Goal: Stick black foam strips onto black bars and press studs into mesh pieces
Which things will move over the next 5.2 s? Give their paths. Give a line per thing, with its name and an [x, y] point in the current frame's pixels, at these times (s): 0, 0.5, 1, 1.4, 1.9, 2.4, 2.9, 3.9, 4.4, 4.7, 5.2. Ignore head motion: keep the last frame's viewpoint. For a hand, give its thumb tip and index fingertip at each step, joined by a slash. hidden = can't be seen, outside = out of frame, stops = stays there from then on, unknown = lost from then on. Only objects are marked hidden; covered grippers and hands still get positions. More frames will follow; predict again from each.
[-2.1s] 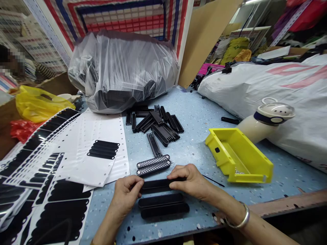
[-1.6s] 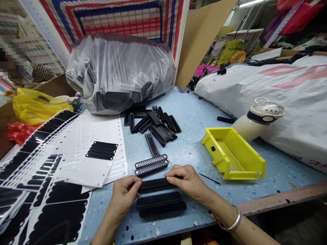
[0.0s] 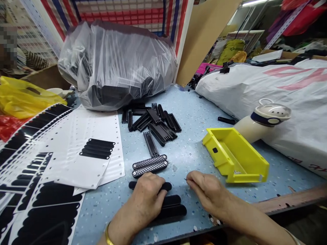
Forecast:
thin black pick tool: [187, 180] [175, 181] [170, 182] hidden hidden hidden hidden hidden [185, 172] hidden hidden
left hand: [162, 189]/[166, 192] [161, 189]/[167, 191] [161, 189]/[165, 194] [161, 187]/[164, 195] [161, 191]/[164, 191] [162, 191]/[164, 192] [162, 190]/[163, 192] [163, 190]/[171, 189] [162, 190]/[170, 187] [162, 189]/[170, 189] [139, 188]/[148, 192]
right hand: [191, 182]/[189, 188] [179, 181]/[175, 189] [174, 180]/[172, 190] [178, 188]/[173, 197] [172, 182]/[172, 184] [177, 178]/[179, 186] [180, 180]/[175, 190] [170, 183]/[173, 188] [188, 171]/[180, 169] [171, 184]/[173, 190] [168, 184]/[172, 188]

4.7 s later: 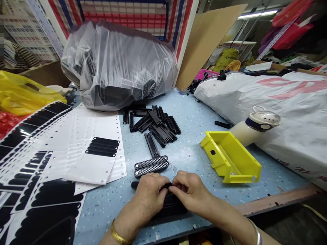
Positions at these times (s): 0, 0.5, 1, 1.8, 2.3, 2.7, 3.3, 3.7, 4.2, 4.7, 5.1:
black bar with foam strip: [153, 186] [155, 188] [155, 188] [156, 187] [156, 188] [156, 188] [155, 188] [149, 189] [149, 190] [147, 189] [142, 190]
left hand: [164, 189]/[171, 189] [142, 188]/[151, 192] [141, 187]/[150, 191] [140, 187]/[150, 190] [140, 188]/[149, 189] [140, 188]/[150, 189] [141, 188]/[150, 190] [136, 190]/[139, 183] [137, 190]/[138, 186] [135, 192]/[139, 189] [133, 197]/[141, 188]
right hand: [172, 185]/[174, 190] [170, 184]/[174, 188] [169, 181]/[174, 186] [171, 181]/[175, 188] [171, 182]/[174, 188] [171, 182]/[176, 188] [165, 180]/[172, 186] [161, 176]/[164, 179] [157, 171]/[166, 185] [152, 173]/[159, 185] [144, 177]/[150, 187]

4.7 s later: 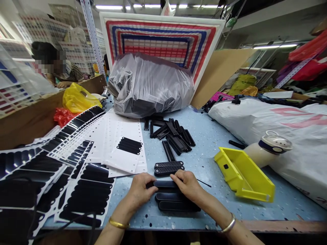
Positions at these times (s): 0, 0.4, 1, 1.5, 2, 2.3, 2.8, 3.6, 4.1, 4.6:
black bar with foam strip: [167, 186] [162, 186] [169, 188] [174, 187] stops
small white backing sheet with black strips: [124, 154] [124, 154] [125, 153] [128, 181] [130, 197] [130, 198] [130, 202] [131, 185] [121, 155] [121, 155]
black foam strip: hidden hidden hidden hidden [129, 185] [131, 185] [128, 185] [158, 163] [168, 172] [180, 183]
left hand: [155, 187]/[158, 185] [153, 191]/[160, 185] [114, 170]/[122, 164] [112, 205]/[118, 197] [115, 196]/[117, 188] [115, 188]/[117, 187] [120, 190]/[119, 192] [117, 168]/[117, 170] [134, 155]/[135, 158] [176, 176]/[170, 174]
right hand: [170, 174]/[176, 186] [162, 177]/[166, 188] [160, 176]/[164, 186] [141, 199]/[129, 195] [144, 217]/[134, 210] [141, 216]/[134, 211] [130, 189]/[124, 192] [164, 158]/[164, 168] unknown

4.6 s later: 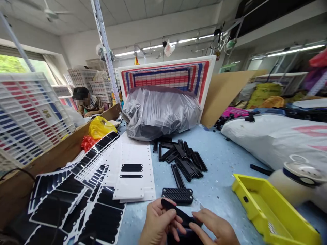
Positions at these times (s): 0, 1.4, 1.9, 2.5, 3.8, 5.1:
black foam strip: [181, 214] [184, 204] [179, 202] [178, 201] [175, 202] [174, 204]
black mesh bar with studs: [177, 199] [184, 207] [179, 204] [178, 203] [175, 204] [174, 207]
left hand: [174, 205]/[172, 203] [167, 206]/[170, 201] [167, 205]/[168, 197] [169, 196]/[166, 202] [166, 204]/[167, 200] [167, 203]/[167, 200]

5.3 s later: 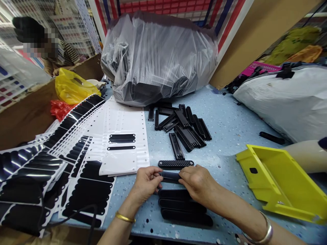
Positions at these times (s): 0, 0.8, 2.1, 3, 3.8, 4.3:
thin black pick tool: [226, 191] [226, 191] [226, 191] hidden [220, 188] [220, 183]
black foam strip: [172, 176] [172, 175] [173, 177] [175, 178] [181, 179] [180, 178]
black mesh bar with studs: [172, 179] [172, 178] [173, 179] [174, 180] [181, 181] [180, 179]
left hand: [165, 177]/[164, 172] [166, 175]/[164, 172] [168, 172]/[165, 173] [169, 172]/[166, 173] [165, 174]/[164, 173] [189, 184]/[190, 185]
right hand: [182, 177]/[182, 184] [183, 178]/[183, 186] [180, 179]/[178, 181] [181, 179]/[177, 180] [215, 185]/[210, 182] [222, 182]/[218, 189]

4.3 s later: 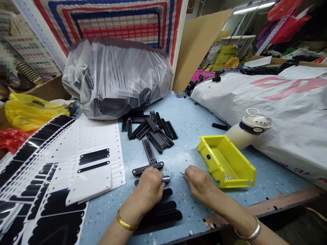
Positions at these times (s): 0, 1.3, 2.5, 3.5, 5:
thin black pick tool: [183, 174] [165, 179] [173, 168] hidden hidden
left hand: [161, 184]/[162, 184] [158, 188]/[160, 191] [160, 189]/[161, 192] [129, 195]/[142, 185] [128, 198]/[141, 189]
right hand: [187, 173]/[186, 181] [172, 180]/[173, 192] [174, 170]/[175, 176] [163, 183]/[167, 187] [165, 179]/[170, 184]

